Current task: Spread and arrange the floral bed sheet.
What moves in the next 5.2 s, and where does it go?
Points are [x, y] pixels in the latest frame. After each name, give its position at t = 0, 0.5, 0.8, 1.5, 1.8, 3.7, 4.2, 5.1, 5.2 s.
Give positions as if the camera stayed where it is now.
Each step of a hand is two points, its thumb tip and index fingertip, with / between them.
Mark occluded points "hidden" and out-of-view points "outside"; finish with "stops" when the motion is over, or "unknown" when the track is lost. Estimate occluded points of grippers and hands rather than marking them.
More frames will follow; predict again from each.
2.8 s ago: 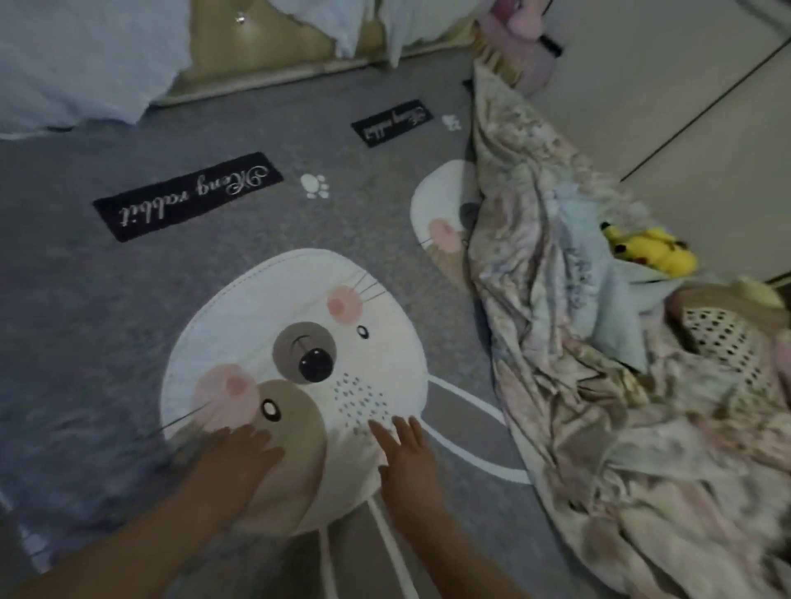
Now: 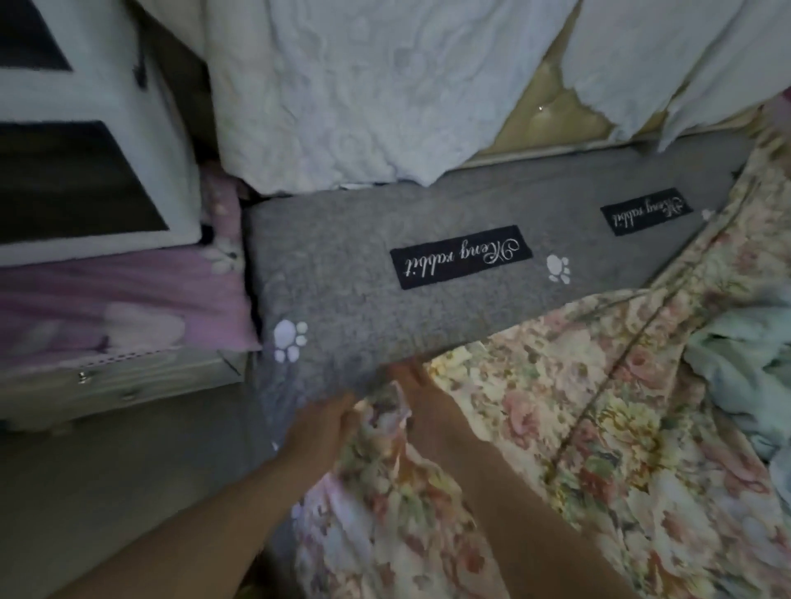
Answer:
floral bed sheet: [569, 432] [509, 329] [407, 228] [347, 215] [400, 230] hidden hidden [386, 220] [394, 222]
left hand: [358, 398]/[350, 417] [337, 323]/[334, 323] [269, 185]/[272, 192] [299, 214]/[276, 242] [269, 222]/[262, 212] unknown
right hand: [405, 412]/[399, 377] [374, 317]/[377, 309] [343, 185]/[337, 190] [353, 190]/[351, 192] [398, 212]/[400, 201] unknown

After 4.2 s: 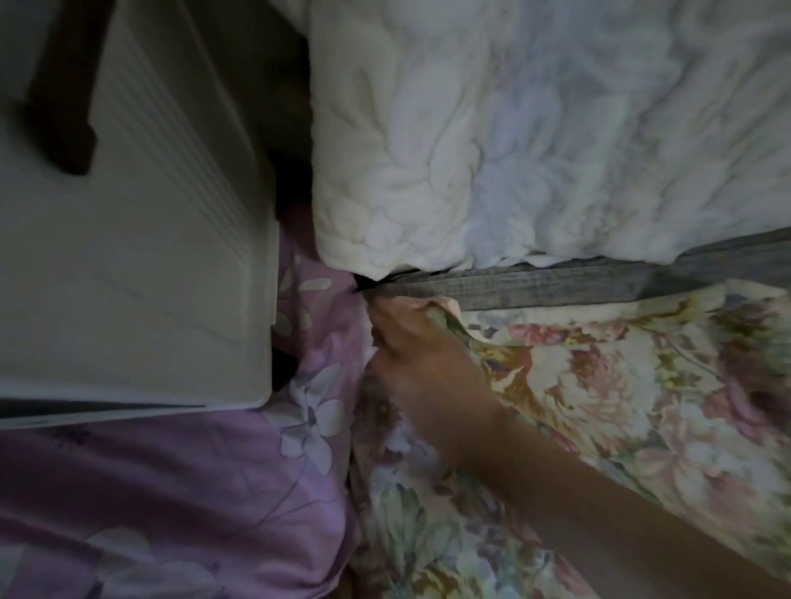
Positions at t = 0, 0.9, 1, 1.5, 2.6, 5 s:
floral bed sheet: hidden [617, 438] [628, 439] [770, 439] [737, 455] outside

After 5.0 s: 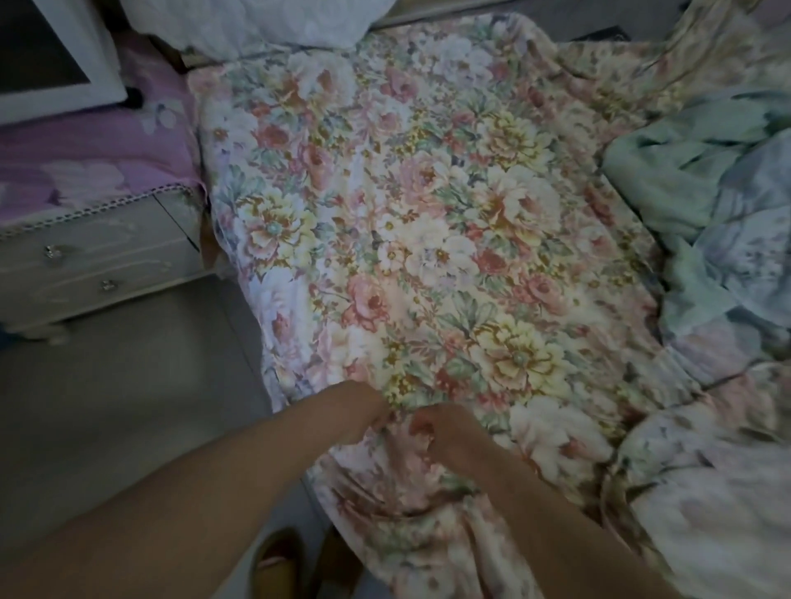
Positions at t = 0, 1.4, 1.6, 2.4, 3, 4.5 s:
floral bed sheet: [457, 284] hidden [627, 487] outside outside outside

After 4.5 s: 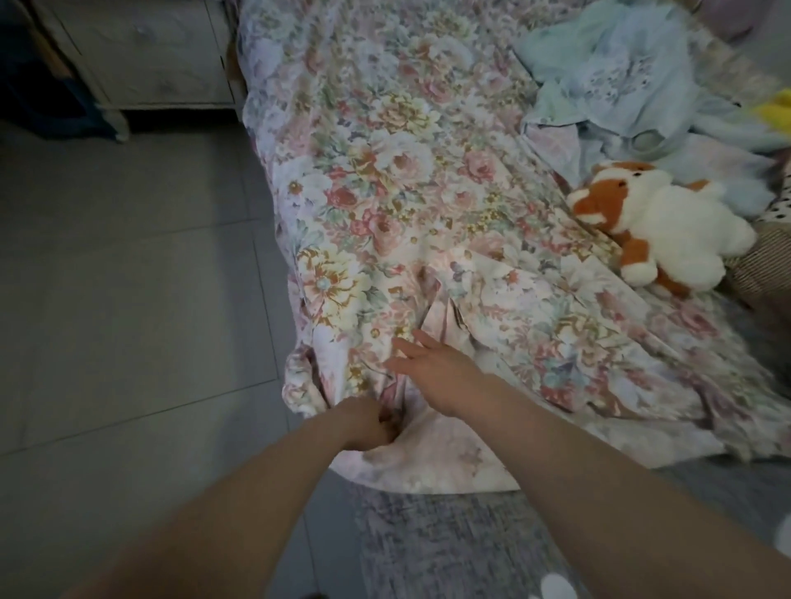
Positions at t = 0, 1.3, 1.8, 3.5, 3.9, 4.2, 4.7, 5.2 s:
floral bed sheet: [445, 247] [495, 310] [537, 367] hidden hidden hidden outside outside
left hand: [397, 427]/[378, 436] [440, 532]/[427, 516] outside unknown
right hand: [430, 376]/[384, 359] [500, 548]/[482, 515] outside unknown

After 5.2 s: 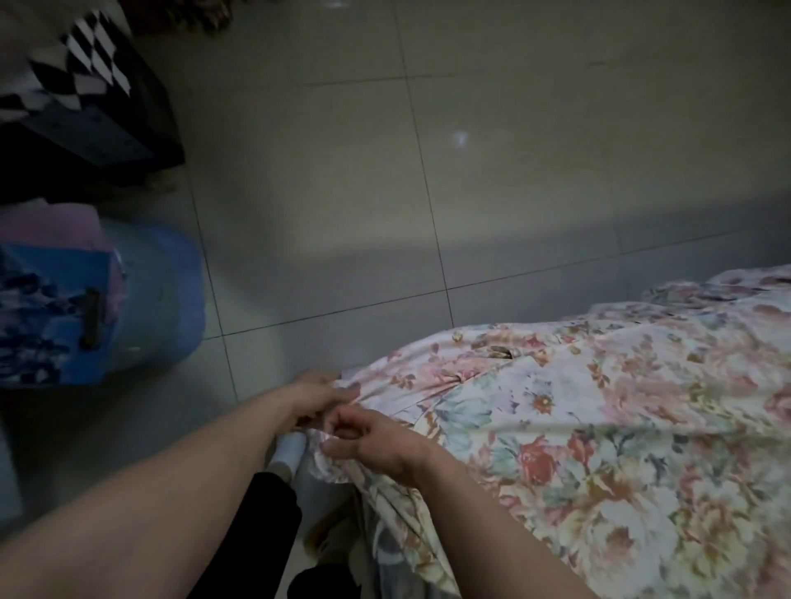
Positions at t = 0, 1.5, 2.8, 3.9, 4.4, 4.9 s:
floral bed sheet: [593, 451] [705, 502] [715, 434] [625, 415] [598, 429] [631, 490]
left hand: [363, 385]/[345, 401] [470, 443]/[450, 446] [427, 348]/[370, 338] [426, 416]/[424, 409] [367, 408]/[348, 402] [444, 407]/[455, 367]
right hand: [331, 451]/[331, 442] [479, 475]/[490, 470] [480, 369]/[472, 349] [453, 338]/[450, 334] [428, 372]/[442, 342] [472, 410]/[477, 374]

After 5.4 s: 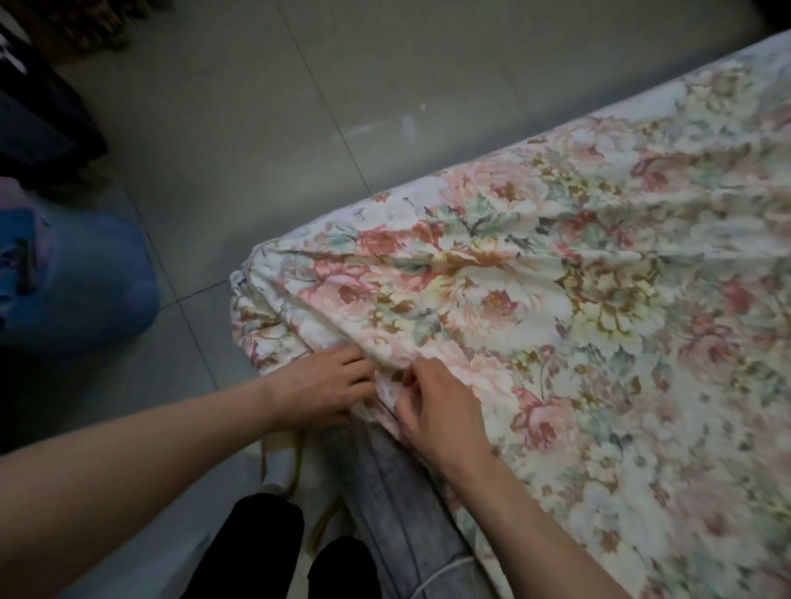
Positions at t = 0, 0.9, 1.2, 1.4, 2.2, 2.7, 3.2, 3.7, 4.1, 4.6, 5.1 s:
floral bed sheet: [581, 321] [599, 378] [591, 368] [559, 350] [559, 307] [562, 299] [557, 315] [556, 338] [579, 369] [607, 371] [635, 377]
left hand: [356, 408]/[359, 391] [379, 363]/[375, 358] [381, 360]/[380, 353] [375, 358]/[378, 354] [362, 359]/[370, 357] [364, 353]/[372, 356] [368, 354]/[373, 348] [373, 357]/[372, 345] [370, 353]/[369, 348] [361, 356]/[356, 363] [416, 430]/[443, 410]
right hand: [402, 391]/[408, 382] [406, 444]/[415, 409] [407, 416]/[408, 395] [399, 401]/[397, 383] [406, 397]/[403, 393] [408, 392]/[405, 388] [404, 393]/[402, 386] [386, 392]/[397, 391] [392, 401]/[409, 402] [414, 455]/[438, 429] [446, 432]/[457, 415]

